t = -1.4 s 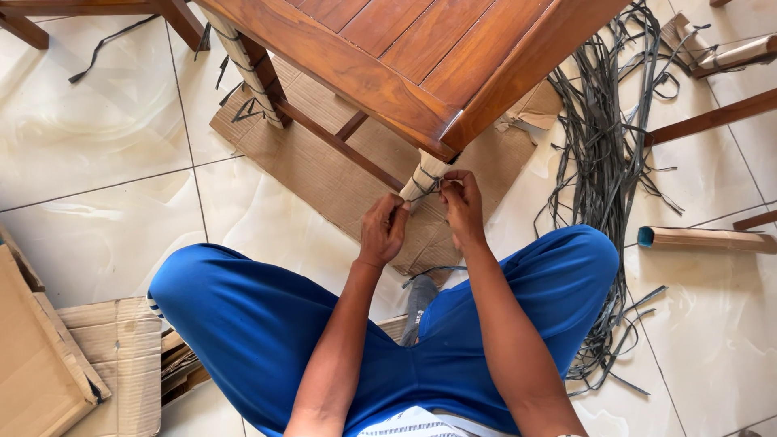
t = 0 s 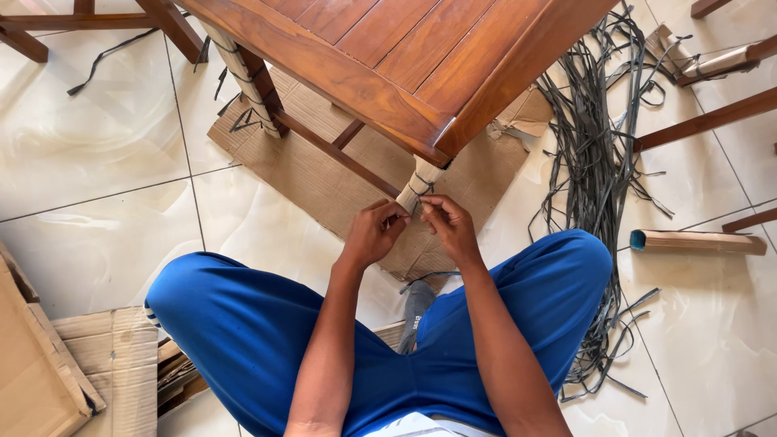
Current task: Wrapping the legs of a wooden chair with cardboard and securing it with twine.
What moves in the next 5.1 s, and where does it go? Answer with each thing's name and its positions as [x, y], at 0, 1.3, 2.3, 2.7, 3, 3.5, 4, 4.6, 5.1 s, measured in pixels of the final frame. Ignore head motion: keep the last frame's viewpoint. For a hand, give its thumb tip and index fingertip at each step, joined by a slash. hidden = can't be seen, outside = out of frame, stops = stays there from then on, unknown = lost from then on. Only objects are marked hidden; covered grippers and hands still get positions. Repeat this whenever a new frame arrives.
left hand: [407, 222]/[407, 218] [416, 203]/[418, 207] [418, 212]/[415, 210] [417, 207]/[413, 204] [414, 205]/[415, 203] [419, 194]/[416, 193] [420, 190]/[418, 189] [399, 194]/[405, 185] [431, 242]/[429, 240]
right hand: [424, 209]/[420, 200] [422, 206]/[424, 209] [416, 213]/[416, 205] [411, 213]/[412, 207] [412, 215]/[412, 205] [412, 212]/[416, 212] [410, 208]/[412, 211] [419, 219]/[418, 217] [465, 230]/[467, 226]

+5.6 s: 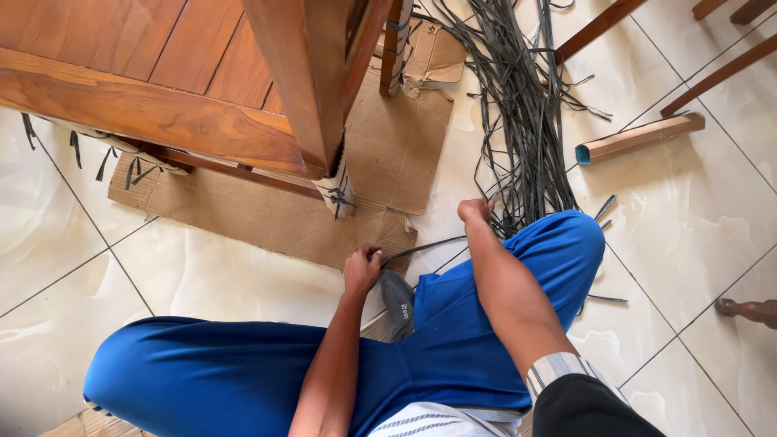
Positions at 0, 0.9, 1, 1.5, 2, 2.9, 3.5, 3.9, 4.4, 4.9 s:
dark twine piece: [488, 209] [359, 256] [356, 252] [350, 187] [332, 205] [335, 209] [335, 224] [337, 224] [332, 216] [331, 214]
left hand: [379, 253]/[380, 250] [354, 243]/[356, 244] [349, 243]/[350, 245] [294, 216]/[287, 203] [307, 198]/[311, 192] [322, 224]/[325, 226] [336, 230]/[333, 227] [341, 229]/[338, 228] [343, 233]/[340, 230] [336, 242]/[336, 235]
right hand: [471, 203]/[481, 201] [360, 257]/[361, 251] [361, 255]/[362, 250] [366, 177]/[367, 175] [352, 179]/[345, 180] [357, 219]/[358, 217] [340, 244]/[339, 241] [346, 250]/[345, 247] [328, 233]/[331, 227] [331, 233]/[330, 229]

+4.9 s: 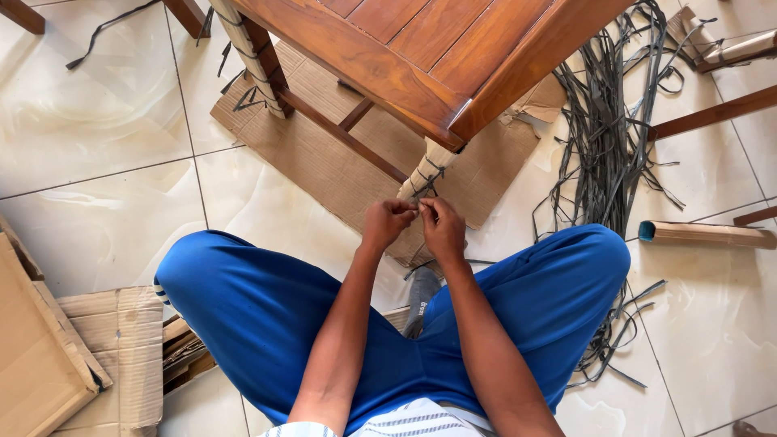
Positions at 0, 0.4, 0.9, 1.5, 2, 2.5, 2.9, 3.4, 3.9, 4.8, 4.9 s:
left hand: [414, 217]/[414, 212] [414, 204]/[410, 205] [410, 193]/[413, 200] [411, 210]/[415, 197] [411, 205]/[409, 202] [404, 204]/[402, 201] [398, 200]/[398, 198] [401, 207]/[413, 202] [410, 205]/[414, 201] [418, 197]/[415, 194] [418, 196]/[414, 194]
right hand: [420, 206]/[420, 202] [420, 206]/[415, 201] [419, 203]/[420, 202] [422, 206]/[419, 202] [432, 203]/[431, 199] [441, 194]/[442, 192] [439, 191]/[441, 188] [421, 205]/[423, 197] [419, 201]/[417, 194] [425, 199]/[423, 199] [424, 199]/[423, 199]

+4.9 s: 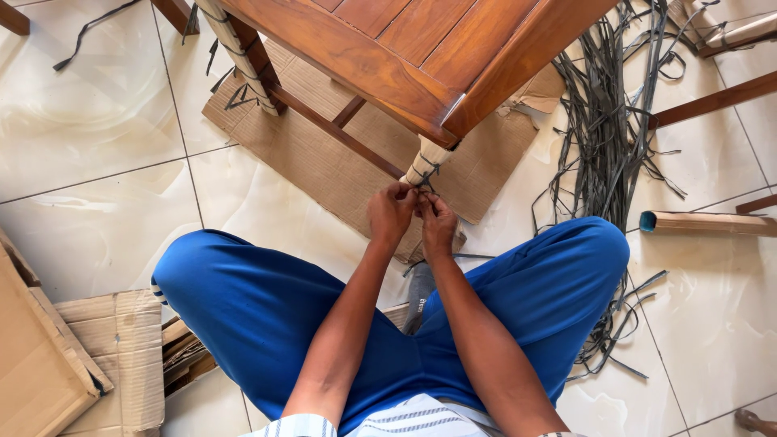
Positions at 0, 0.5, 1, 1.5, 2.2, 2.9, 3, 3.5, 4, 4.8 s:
left hand: [416, 192]/[412, 190] [414, 198]/[416, 193] [413, 203]/[417, 197] [416, 206]/[421, 198] [415, 197]/[417, 192] [411, 191]/[411, 189] [412, 192]/[411, 189] [413, 191]/[412, 188] [419, 192]/[414, 195] [432, 232]/[425, 232]
right hand: [422, 195]/[421, 195] [423, 192]/[426, 193] [423, 197]/[424, 191] [425, 193]/[426, 195] [424, 192]/[425, 197] [419, 203]/[421, 202] [420, 204]/[420, 203] [416, 205]/[414, 207] [414, 214]/[412, 214] [496, 207]/[508, 208]

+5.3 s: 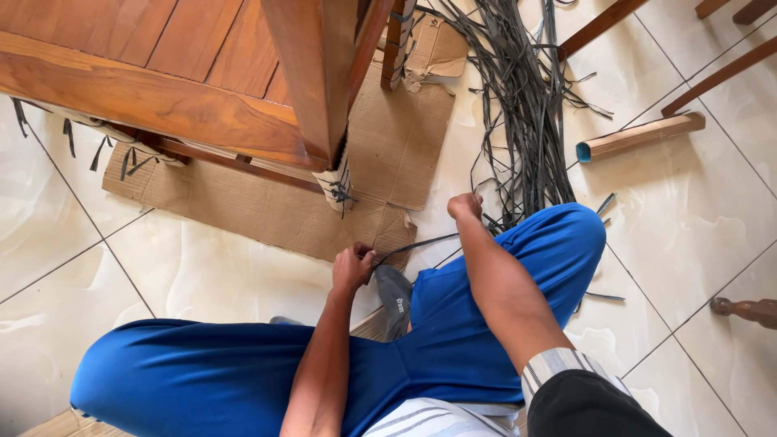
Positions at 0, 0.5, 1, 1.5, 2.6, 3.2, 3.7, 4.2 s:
dark twine piece: [481, 188] [418, 179] [390, 193] [390, 208] [349, 213] [339, 217] [342, 215] [331, 215]
left hand: [374, 255]/[371, 253] [372, 249]/[371, 249] [362, 249]/[362, 245] [371, 277]/[373, 274] [308, 228]/[298, 210] [295, 209]/[288, 207] [299, 217]/[291, 209] [287, 201]/[282, 184]
right hand: [461, 203]/[469, 200] [403, 223]/[403, 225] [361, 277]/[364, 284] [393, 216]/[393, 217] [356, 181]/[354, 182] [340, 178]/[340, 179] [333, 185]/[334, 186] [323, 186]/[325, 188]

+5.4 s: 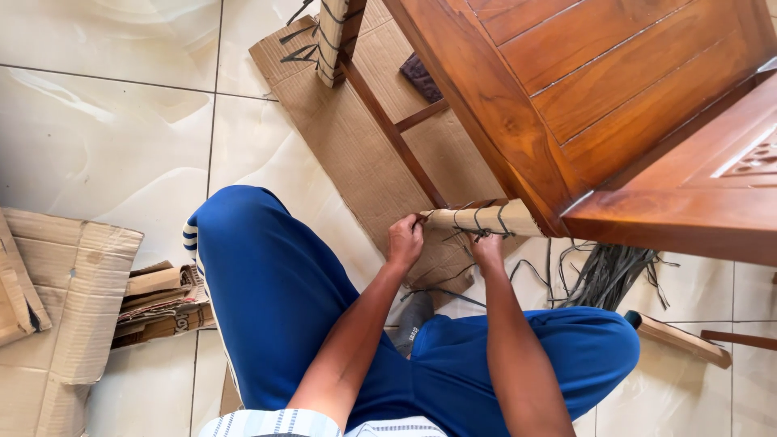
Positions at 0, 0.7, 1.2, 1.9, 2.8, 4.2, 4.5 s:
left hand: [419, 223]/[426, 221] [422, 223]/[423, 223] [404, 206]/[421, 218] [445, 231]/[442, 231] [441, 223]/[442, 221] [436, 247]/[434, 242] [433, 253]/[431, 249]
right hand: [467, 229]/[482, 225] [425, 238]/[427, 243] [401, 200]/[406, 203] [457, 242]/[439, 248] [486, 185]/[455, 192] [464, 251]/[462, 252] [459, 255]/[458, 253]

